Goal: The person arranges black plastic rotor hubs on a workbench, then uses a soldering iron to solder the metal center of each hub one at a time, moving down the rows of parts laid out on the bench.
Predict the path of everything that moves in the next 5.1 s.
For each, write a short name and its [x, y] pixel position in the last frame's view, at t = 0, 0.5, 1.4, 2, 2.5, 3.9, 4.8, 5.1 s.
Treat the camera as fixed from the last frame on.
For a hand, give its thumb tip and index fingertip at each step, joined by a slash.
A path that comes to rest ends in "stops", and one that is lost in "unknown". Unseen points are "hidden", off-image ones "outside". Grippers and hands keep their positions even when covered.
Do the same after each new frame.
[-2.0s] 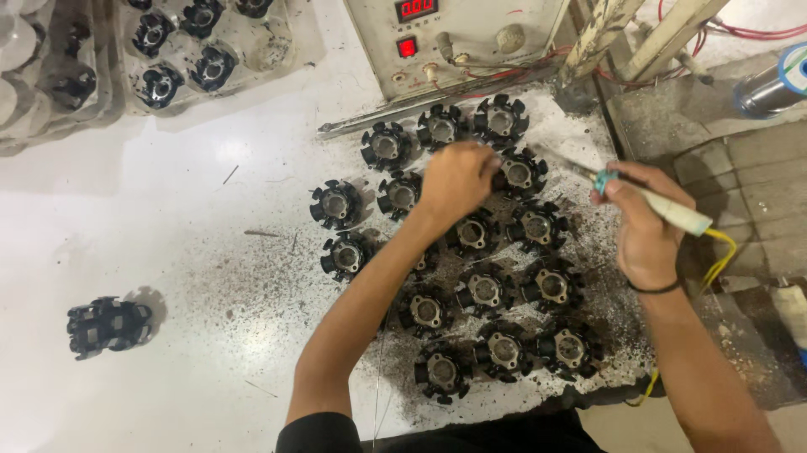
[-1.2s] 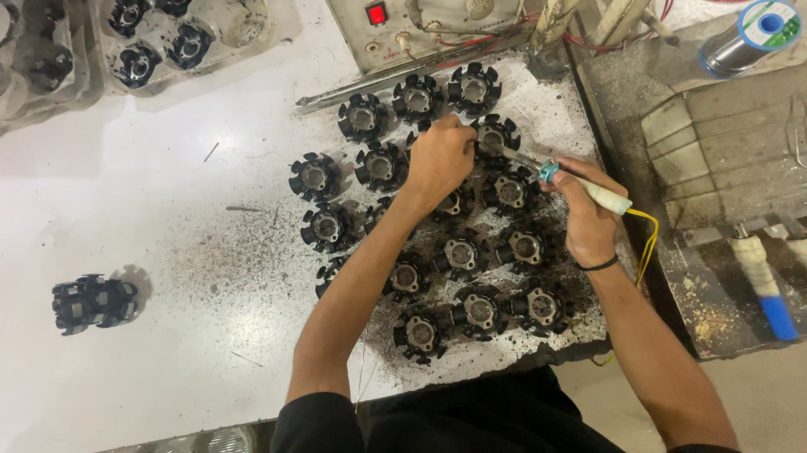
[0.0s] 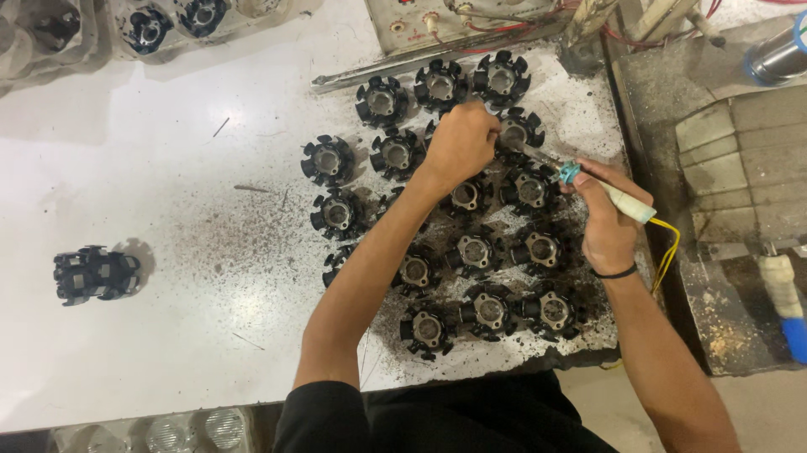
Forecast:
soldering iron with teal collar and yellow cord: [588, 181] [588, 182] [620, 256] [614, 252] [613, 250] [647, 312] [635, 322] [631, 321]
thin solder wire: [366, 359] [366, 351] [361, 398] [365, 393] [378, 384] hidden hidden hidden
left hand: [491, 133]/[497, 131] [491, 135]/[495, 131] [503, 197]/[513, 190] [510, 192]/[516, 188] [509, 193]/[516, 191] [528, 264]/[519, 254] [524, 274]/[527, 268] [522, 267]/[532, 261]
right hand: [585, 176]/[584, 163] [582, 178]/[581, 162] [617, 250]/[613, 233] [614, 246]/[609, 231] [613, 245]/[609, 230] [652, 310]/[651, 294] [633, 324]/[628, 303] [632, 325]/[632, 304]

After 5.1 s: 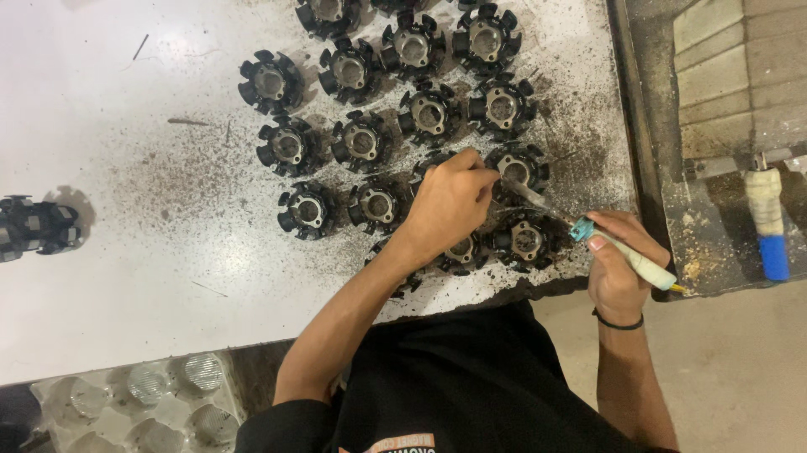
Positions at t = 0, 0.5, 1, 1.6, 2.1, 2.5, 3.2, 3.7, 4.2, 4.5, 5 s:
soldering iron with teal collar and yellow cord: [596, 237] [598, 239] [653, 250] [599, 322] [598, 319] [597, 328] [594, 337] [732, 302] [679, 217] [683, 208] [683, 208]
cream-handled soldering iron with green cord: [806, 197] [806, 197] [806, 197] [806, 197] [806, 197] [806, 197] [806, 197] [806, 197] [806, 197] [777, 206] [549, 294]
left hand: [485, 185]/[496, 178] [486, 187]/[494, 181] [483, 191]/[486, 180] [490, 264]/[500, 252] [491, 261]/[504, 248] [490, 259]/[505, 245] [494, 256]/[504, 242] [482, 309]/[485, 305] [477, 332]/[474, 326] [482, 343]/[487, 338] [550, 335]/[562, 331]
right hand: [597, 240]/[599, 219] [600, 241]/[601, 218] [646, 257]/[646, 234] [603, 328]/[601, 303] [599, 325]/[600, 304] [596, 328]/[597, 306] [600, 335]/[608, 317] [773, 342]/[746, 306] [682, 268]/[702, 253] [768, 238]/[802, 230] [558, 333]/[585, 317]

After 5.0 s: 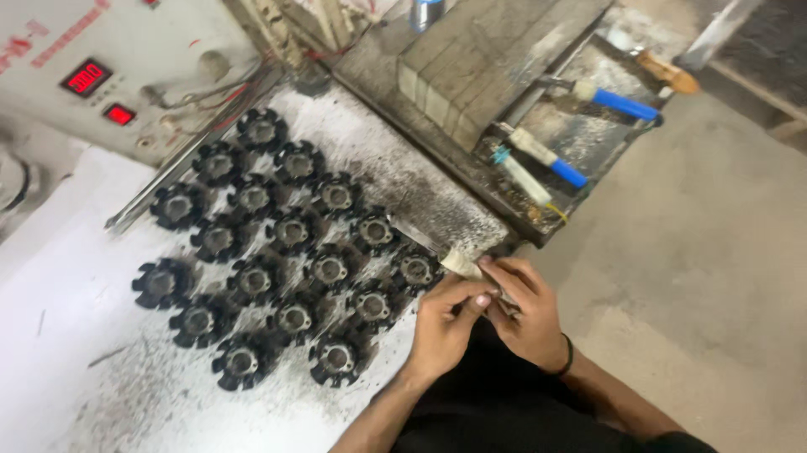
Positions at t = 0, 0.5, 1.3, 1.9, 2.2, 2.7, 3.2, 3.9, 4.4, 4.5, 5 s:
cream-handled soldering iron with green cord: [464, 267] [456, 262] [485, 286] [460, 289] [458, 289] [435, 236] [418, 228] [389, 214] [404, 183] [396, 178] [360, 170]
thin solder wire: hidden hidden [337, 352] [334, 353] [340, 350] hidden hidden hidden hidden hidden [280, 345]
left hand: [480, 293]/[486, 284] [427, 289]/[436, 274] [385, 293]/[386, 275] [389, 295]/[389, 273] [393, 291]/[393, 272] [324, 251]/[329, 225] [340, 248]/[344, 234] [350, 245]/[351, 229] [308, 230]/[306, 216] [280, 212]/[278, 193] [304, 206]/[305, 191]
right hand: [490, 290]/[493, 263] [502, 269]/[473, 243] [503, 289]/[504, 280] [478, 298]/[482, 280] [473, 294]/[478, 279] [456, 234]/[460, 228] [441, 225]/[446, 218] [408, 214]/[412, 204] [434, 179]/[434, 173] [426, 175]/[427, 170] [388, 166]/[388, 158]

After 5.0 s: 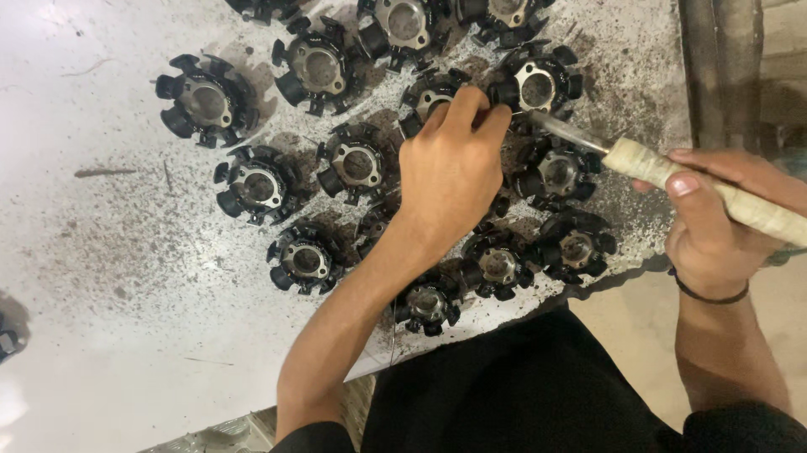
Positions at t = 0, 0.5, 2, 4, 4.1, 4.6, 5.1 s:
cream-handled soldering iron with green cord: [662, 174] [664, 154] [699, 159] outside outside outside outside
thin solder wire: [393, 333] [396, 333] [403, 342] hidden [369, 187] [378, 191] [379, 193]
left hand: [484, 137]/[500, 116] [495, 152]/[507, 117] [487, 131]/[507, 102] unknown
right hand: [682, 171]/[691, 155] [684, 146]/[686, 148] [711, 139]/[718, 135] outside outside outside outside

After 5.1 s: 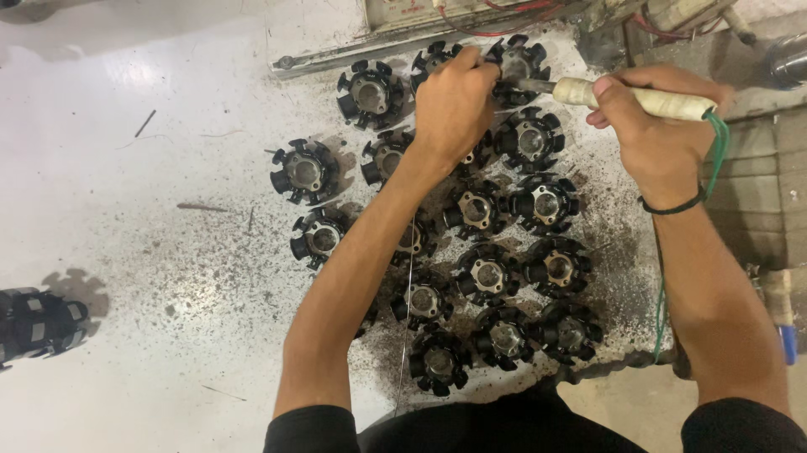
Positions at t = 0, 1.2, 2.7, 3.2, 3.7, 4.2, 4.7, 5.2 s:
cream-handled soldering iron with green cord: [603, 97] [538, 114] [556, 170] [555, 201] [555, 173] [596, 208] [583, 292] [576, 271]
thin solder wire: [411, 271] [370, 296] [366, 355] [371, 367] [375, 370] [377, 402] [365, 428] [362, 422]
left hand: [478, 93]/[488, 82] [409, 102]/[422, 90] [414, 164]/[424, 149] [433, 178]/[441, 170] [442, 180]/[449, 163] [425, 204]/[435, 190] [452, 250]/[463, 242] [456, 254]/[465, 239]
right hand: [606, 85]/[609, 89] [541, 109]/[536, 101] [563, 161]/[559, 154] [549, 197]/[553, 190] [552, 154]/[554, 167] [608, 198]/[599, 195] [583, 289]/[583, 280] [576, 258]/[578, 261]

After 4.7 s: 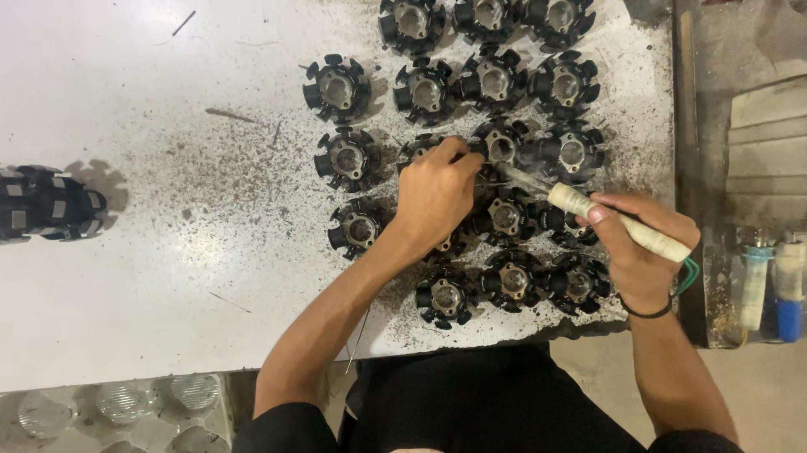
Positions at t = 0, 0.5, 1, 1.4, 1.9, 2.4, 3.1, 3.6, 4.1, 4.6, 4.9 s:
cream-handled soldering iron with green cord: [593, 211] [589, 184] [590, 197] [592, 199] [593, 294] [594, 294] [592, 295] [626, 323] [600, 375] [595, 383] [596, 383]
thin solder wire: [361, 330] [358, 327] [359, 336] [360, 342] hidden hidden hidden hidden [375, 353] [363, 367] [363, 365]
left hand: [467, 169]/[479, 161] [470, 176]/[481, 160] [474, 175]/[480, 159] [475, 171]/[480, 158] [468, 241]/[477, 229] [473, 248]/[483, 237] [478, 254]/[489, 237] [463, 285]/[468, 274] [476, 307]/[486, 296] [477, 318]/[487, 308] [481, 321]/[491, 311]
right hand: [594, 207]/[595, 200] [592, 170]/[593, 176] [588, 186]/[591, 186] [598, 191]/[597, 191] [604, 291]/[602, 285] [598, 288]/[602, 282] [582, 282]/[592, 280] [641, 325]/[634, 319] [611, 374]/[613, 368] [606, 382]/[606, 374] [607, 379]/[605, 373]

